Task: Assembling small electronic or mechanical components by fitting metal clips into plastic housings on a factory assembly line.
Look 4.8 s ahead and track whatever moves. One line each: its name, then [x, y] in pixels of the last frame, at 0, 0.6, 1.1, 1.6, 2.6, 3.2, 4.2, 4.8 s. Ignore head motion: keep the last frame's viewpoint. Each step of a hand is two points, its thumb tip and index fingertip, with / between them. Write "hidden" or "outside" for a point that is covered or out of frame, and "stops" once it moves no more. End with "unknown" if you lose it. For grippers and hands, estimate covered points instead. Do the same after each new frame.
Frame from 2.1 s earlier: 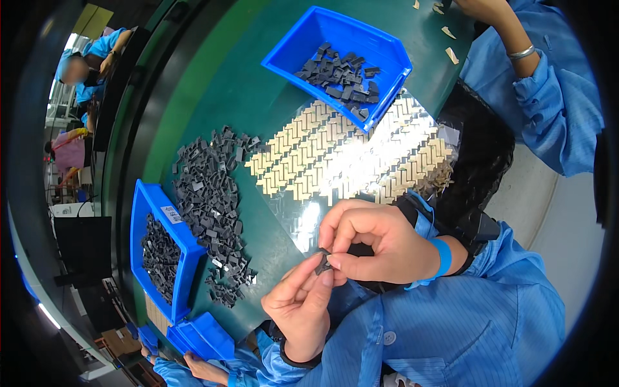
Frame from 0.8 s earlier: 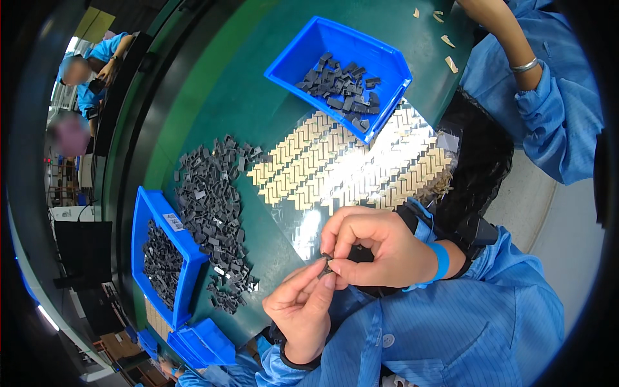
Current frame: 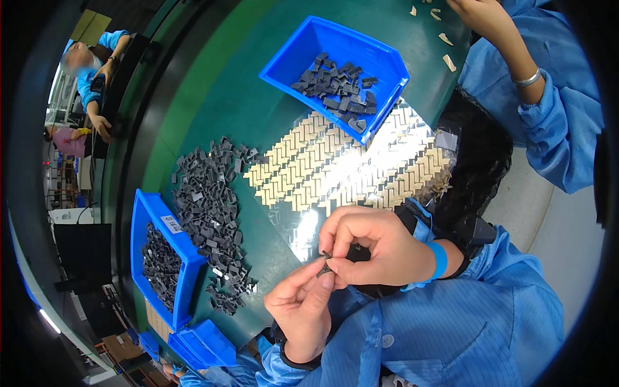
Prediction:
small black plastic housing: [324, 265] [329, 262] [328, 264] [313, 269] hidden hidden [283, 273] [285, 273]
left hand: [327, 282]/[318, 262] [318, 275]/[321, 259] [315, 277]/[321, 259] [314, 285]/[316, 271] [277, 272]/[271, 258] [271, 260]/[265, 251] [284, 288]/[274, 267] [290, 287]/[278, 268]
right hand: [336, 274]/[350, 263] [333, 266]/[344, 264] [334, 262]/[341, 263] [326, 270]/[331, 269] [281, 272]/[278, 266] [276, 260]/[278, 255] [294, 281]/[297, 276] [295, 283]/[301, 271]

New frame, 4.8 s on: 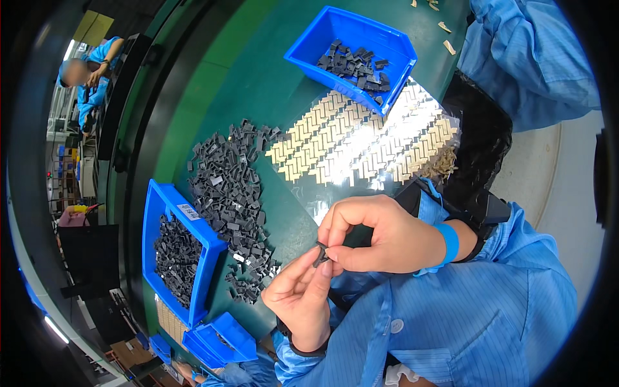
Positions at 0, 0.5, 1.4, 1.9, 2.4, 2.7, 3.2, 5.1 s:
small black plastic housing: [321, 254] [319, 252] [323, 256] [322, 257] [323, 255] [323, 256] [320, 259] [350, 254]
left hand: [327, 271]/[313, 251] [325, 266]/[311, 248] [328, 270]/[314, 251] [323, 273]/[313, 255] [317, 271]/[315, 254] [316, 269]/[315, 253] [314, 272]/[313, 257] [336, 263]/[341, 249]
right hand: [335, 262]/[340, 250] [330, 261]/[338, 249] [334, 264]/[342, 256] [332, 266]/[343, 256] [331, 267]/[343, 256] [333, 260]/[340, 255] [329, 264]/[335, 257] [353, 266]/[361, 245]

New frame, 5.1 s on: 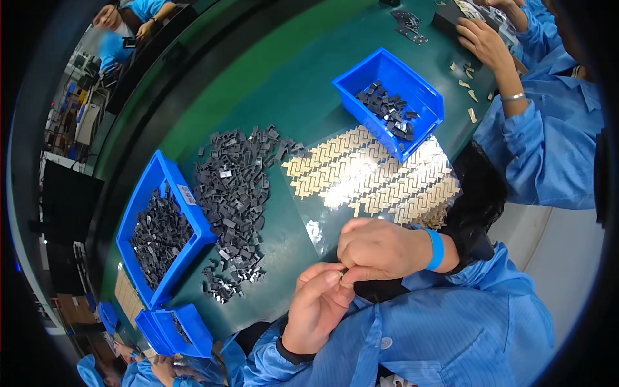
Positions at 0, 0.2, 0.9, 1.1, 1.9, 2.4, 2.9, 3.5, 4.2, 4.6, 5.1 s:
small black plastic housing: [342, 273] [337, 267] [333, 258] [337, 264] hidden hidden hidden hidden hidden hidden hidden
small tan adhesive strip: hidden hidden hidden hidden hidden hidden [396, 220] [397, 218] [398, 285] [389, 297] [379, 285]
left hand: [327, 279]/[335, 267] [322, 276]/[330, 265] [316, 270]/[328, 251] [327, 270]/[335, 255] [140, 265]/[126, 249] [373, 256]/[375, 199] [383, 240]/[384, 195] [385, 236]/[385, 198] [385, 287]/[397, 276] [378, 309]/[392, 303] [374, 284]/[378, 270]
right hand: [344, 284]/[354, 267] [342, 273]/[349, 261] [344, 266]/[330, 249] [349, 269]/[337, 257] [429, 228]/[428, 215] [406, 239]/[407, 221] [407, 237]/[407, 220] [409, 232]/[410, 223] [420, 285]/[416, 279] [407, 306]/[408, 303] [391, 285]/[389, 273]

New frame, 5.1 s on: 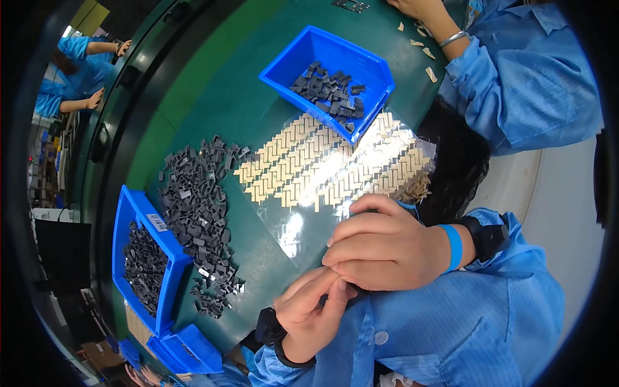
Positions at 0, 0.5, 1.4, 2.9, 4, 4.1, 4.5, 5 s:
small black plastic housing: hidden hidden hidden hidden hidden hidden [369, 305] [382, 356]
small tan adhesive strip: [347, 283] [339, 271] [332, 269] hidden hidden hidden hidden hidden
left hand: [342, 281]/[344, 266] [338, 280]/[339, 271] [332, 279]/[328, 260] [334, 298]/[345, 299] [220, 246]/[213, 240] [208, 256]/[204, 248] [355, 316]/[363, 307] [369, 365]/[381, 359]
right hand: [356, 283]/[350, 271] [369, 240]/[371, 237] [349, 273]/[344, 265] [357, 280]/[353, 275] [369, 233]/[371, 226] [367, 235]/[370, 229] [379, 290]/[368, 276] [343, 258]/[319, 254]

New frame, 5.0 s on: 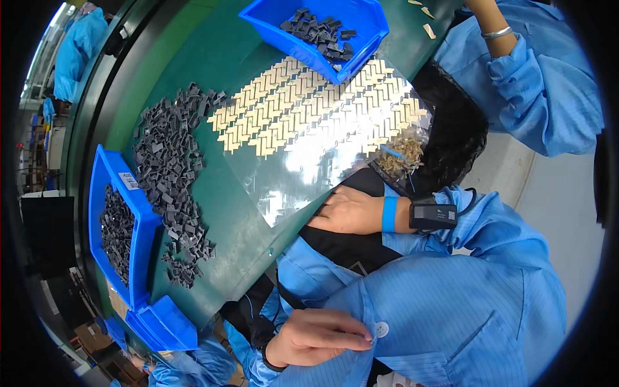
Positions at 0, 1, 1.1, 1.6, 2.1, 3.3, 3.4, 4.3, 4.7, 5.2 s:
small black plastic housing: [368, 340] [350, 321] [345, 315] [316, 240] [282, 229] [278, 226] stops
left hand: [353, 350]/[367, 344] [349, 332]/[354, 313] [345, 326]/[349, 307] [308, 261]/[308, 228] [282, 251]/[279, 221] [281, 247]/[271, 221] [281, 247]/[271, 220] [278, 248]/[273, 223] [269, 244]/[269, 226] [276, 241]/[269, 221]
right hand: [327, 224]/[301, 219] [367, 151]/[373, 121] [391, 127]/[404, 102] [471, 125]/[473, 121] [300, 236]/[297, 229] [290, 235]/[296, 227] [289, 236]/[296, 227] unknown

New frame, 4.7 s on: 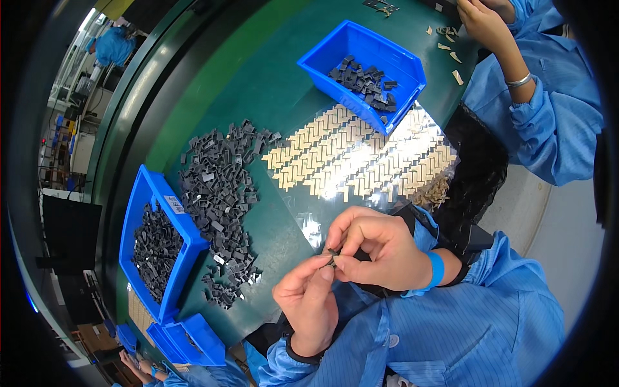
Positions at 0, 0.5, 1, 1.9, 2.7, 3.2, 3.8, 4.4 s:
small black plastic housing: [331, 259] [329, 257] [332, 264] [340, 281] [341, 265] [132, 284] hidden hidden
left hand: [322, 273]/[323, 258] [329, 271]/[324, 254] [332, 280]/[325, 259] [340, 291]/[325, 259] [327, 279]/[332, 260] [132, 296]/[122, 283] [321, 235]/[310, 178] [336, 208]/[335, 165]
right hand: [340, 271]/[347, 267] [339, 268]/[346, 263] [344, 272]/[346, 264] [350, 290]/[355, 287] [342, 280]/[350, 261] [421, 216]/[436, 209] [355, 219]/[347, 197] [356, 211]/[347, 190]

